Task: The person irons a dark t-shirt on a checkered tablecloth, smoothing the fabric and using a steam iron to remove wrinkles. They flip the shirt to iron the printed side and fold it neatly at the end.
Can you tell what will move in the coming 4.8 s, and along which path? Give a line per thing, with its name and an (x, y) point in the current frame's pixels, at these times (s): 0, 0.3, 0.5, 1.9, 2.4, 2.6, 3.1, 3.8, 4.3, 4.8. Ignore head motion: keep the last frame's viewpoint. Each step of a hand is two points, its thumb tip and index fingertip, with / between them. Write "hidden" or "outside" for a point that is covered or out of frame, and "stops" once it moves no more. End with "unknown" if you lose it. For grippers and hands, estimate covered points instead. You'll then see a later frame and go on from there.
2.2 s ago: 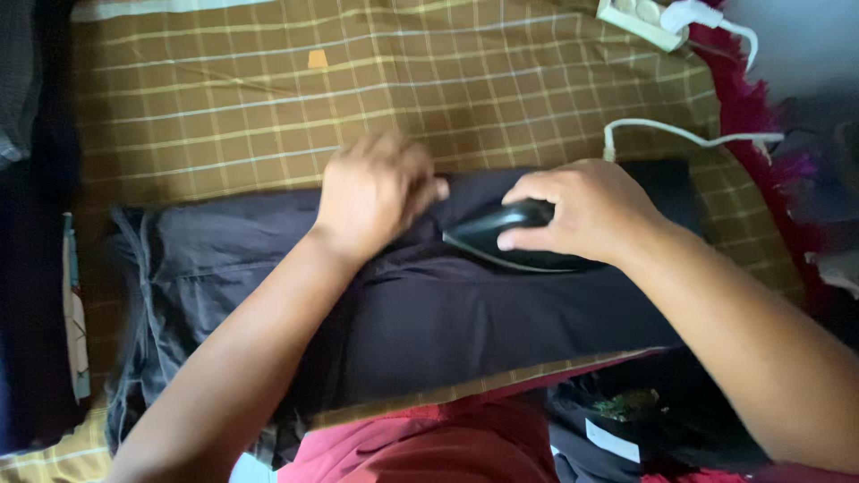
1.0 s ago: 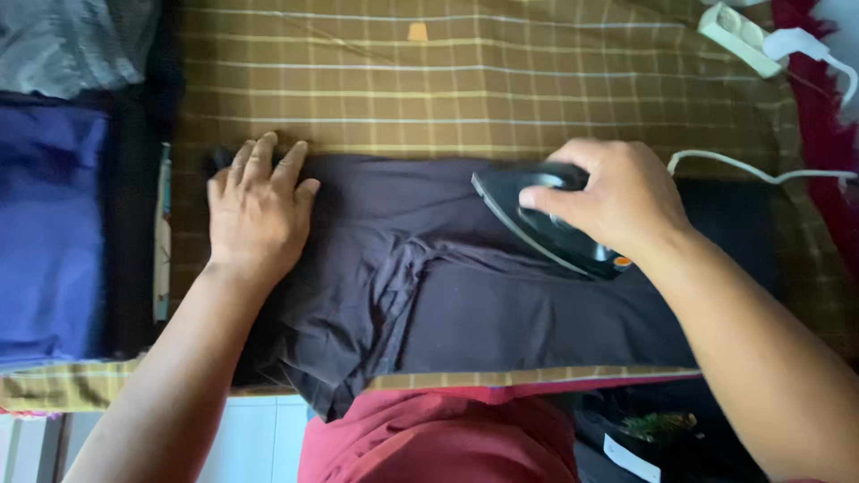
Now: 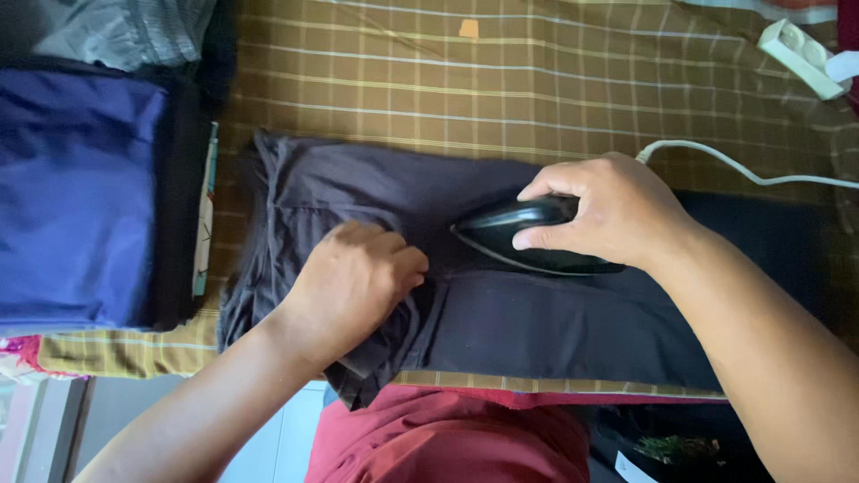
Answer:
black electric iron: (540, 237) (529, 210) (483, 221) (341, 183) (317, 171) (305, 156) (290, 157) (312, 162) (374, 168) (553, 245)
dark gray t-shirt: (503, 282) (504, 284) (500, 275) (488, 261) (490, 257) (493, 267) stops
left hand: (418, 276)/(409, 278) (341, 180)/(354, 178) (273, 142)/(282, 132) (266, 109)/(252, 104) (235, 114)/(247, 77) (206, 108)/(198, 56) (337, 309)/(277, 243) (338, 310)/(282, 251) (322, 184)/(304, 126) (405, 197)/(348, 132)
right hand: (521, 242)/(525, 204) (501, 192)/(525, 163) (466, 219)/(470, 187) (293, 178)/(318, 140) (271, 170)/(293, 127) (252, 133)/(299, 105) (223, 134)/(271, 115) (247, 145)/(295, 118) (319, 120)/(333, 128) (529, 239)/(527, 203)

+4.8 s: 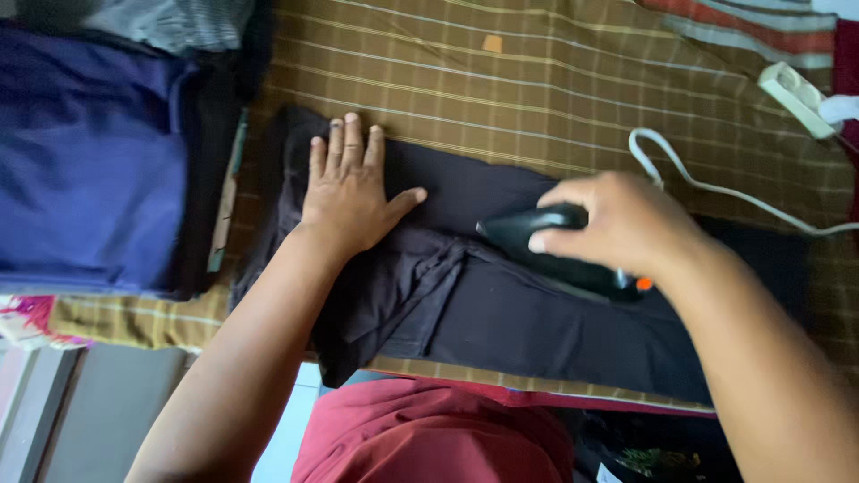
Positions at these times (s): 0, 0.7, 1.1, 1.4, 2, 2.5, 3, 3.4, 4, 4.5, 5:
black electric iron: (564, 251) (622, 268) (809, 329) (822, 280) (723, 256) (780, 276) (506, 205) (456, 192) (716, 281) (800, 272) (779, 273)
left hand: (424, 196)/(375, 131) (524, 256)/(525, 183) (527, 261)/(528, 182) (526, 263)/(531, 182) (516, 263)/(541, 229) (505, 268)/(529, 229) (418, 222)/(427, 182) (369, 194)/(341, 139) (653, 267)/(676, 218) (677, 288)/(683, 220) (670, 292)/(669, 211)
right hand: (543, 243)/(541, 210) (599, 227)/(636, 227) (817, 275)/(850, 310) (817, 231)/outside (712, 212)/(740, 215) (781, 232)/(810, 254) (469, 199)/(485, 178) (421, 160)/(460, 159) (711, 237)/(751, 246) (810, 218)/(851, 250) (758, 231)/(819, 264)

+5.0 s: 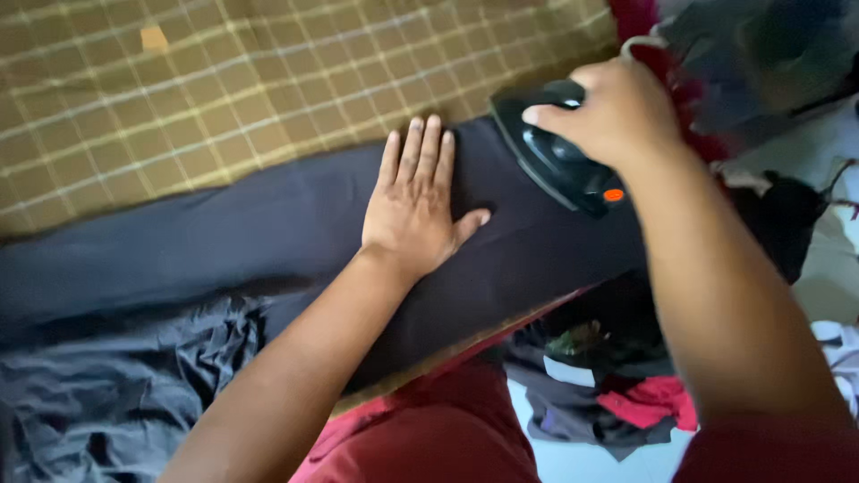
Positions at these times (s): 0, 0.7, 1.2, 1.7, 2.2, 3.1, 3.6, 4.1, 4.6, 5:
black electric iron: (561, 148) (518, 143) (550, 221) (522, 187) (510, 179) (234, 293) outside stops
dark gray t-shirt: (322, 275) (322, 275) (322, 275) (322, 275) (322, 275) (322, 275) (280, 331) (293, 336) (300, 325) (278, 333)
left hand: (488, 212)/(449, 133) (485, 236)/(423, 147) (458, 225)/(417, 158) (457, 228)/(407, 159) (454, 237)/(400, 167) (153, 244)/(74, 216) outside/(22, 318) outside (17, 393)/outside outside
right hand: (527, 114)/(588, 121) (493, 114)/(517, 91) (542, 217)/(535, 179) (509, 173)/(521, 140) (527, 180)/(545, 130) (295, 240)/(311, 183) (196, 425)/(142, 427) (150, 260)/(160, 218) (137, 286)/(120, 277) (14, 285)/(15, 264)

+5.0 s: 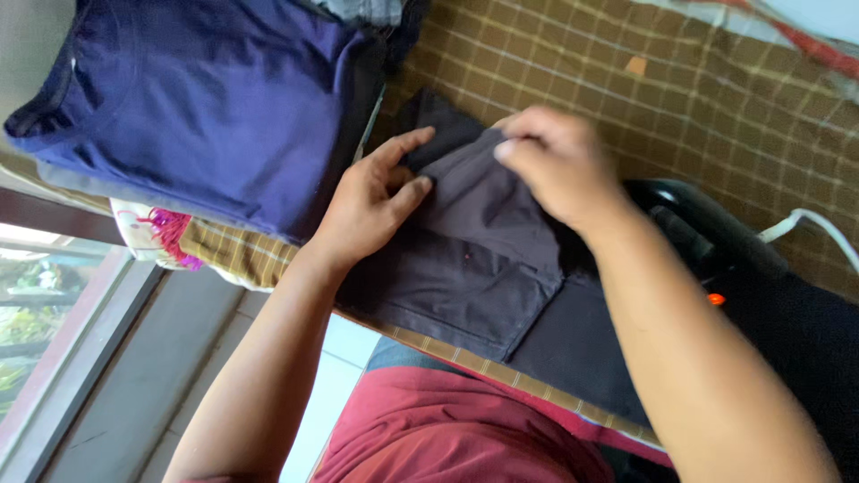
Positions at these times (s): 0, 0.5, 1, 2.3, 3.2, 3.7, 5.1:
black electric iron: (687, 239) (687, 239) (687, 239) (687, 239) (551, 214) (523, 181) (472, 172)
dark gray t-shirt: (584, 309) (596, 309) (602, 317) (598, 316) (592, 303) stops
left hand: (420, 187)/(431, 136) (485, 155)/(514, 142) (461, 121)/(410, 142) (408, 189)/(416, 188) (412, 205)/(398, 166) (404, 219)/(397, 192) (398, 227)/(384, 193)
right hand: (497, 150)/(498, 139) (472, 185)/(485, 153) (544, 218)/(624, 209) (532, 273)/(542, 255) (515, 172)/(538, 135) (522, 197)/(525, 163) (471, 190)/(500, 161)

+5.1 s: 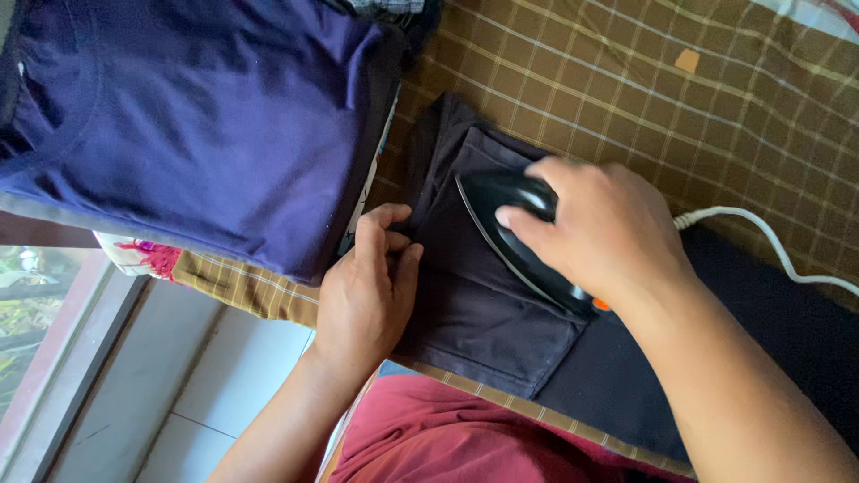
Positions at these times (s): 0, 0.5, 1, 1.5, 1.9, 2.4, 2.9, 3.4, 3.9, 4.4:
black electric iron: (530, 241) (495, 265) (451, 260) (494, 220) (526, 228) (539, 213) (573, 280) (538, 278) (487, 177) (600, 243)
left hand: (416, 252)/(401, 214) (402, 257)/(399, 217) (398, 323)/(372, 258) (509, 337)/(464, 246) (509, 350)/(461, 244) (494, 360)/(453, 250) (488, 353)/(448, 249) (518, 336)/(463, 237) (517, 340)/(461, 242) (549, 196)/(537, 131)
right hand: (501, 215)/(532, 178) (464, 247)/(487, 213) (426, 264)/(451, 240) (474, 202)/(520, 196) (502, 190)/(551, 187) (514, 202)/(532, 162) (557, 287)/(561, 243) (517, 264)/(547, 232) (463, 126)/(507, 106) (552, 184)/(589, 160)

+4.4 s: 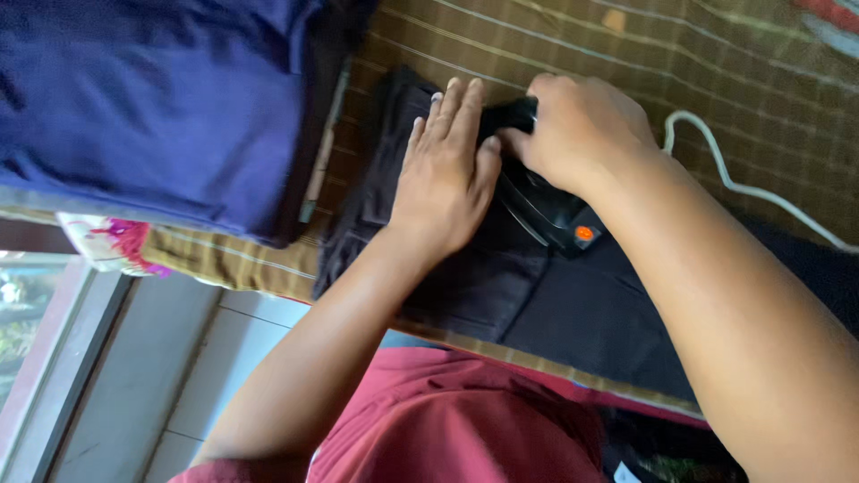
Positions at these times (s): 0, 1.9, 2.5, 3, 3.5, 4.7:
black electric iron: (544, 181) hidden outside outside outside outside
dark gray t-shirt: (584, 282) (584, 282) (589, 269) (567, 270) (541, 253) (547, 263)
left hand: (493, 143)/(476, 85) (731, 378)/(783, 317) (808, 382)/(798, 323) outside/(801, 277) (777, 247)/(763, 241) (788, 382)/(807, 306)

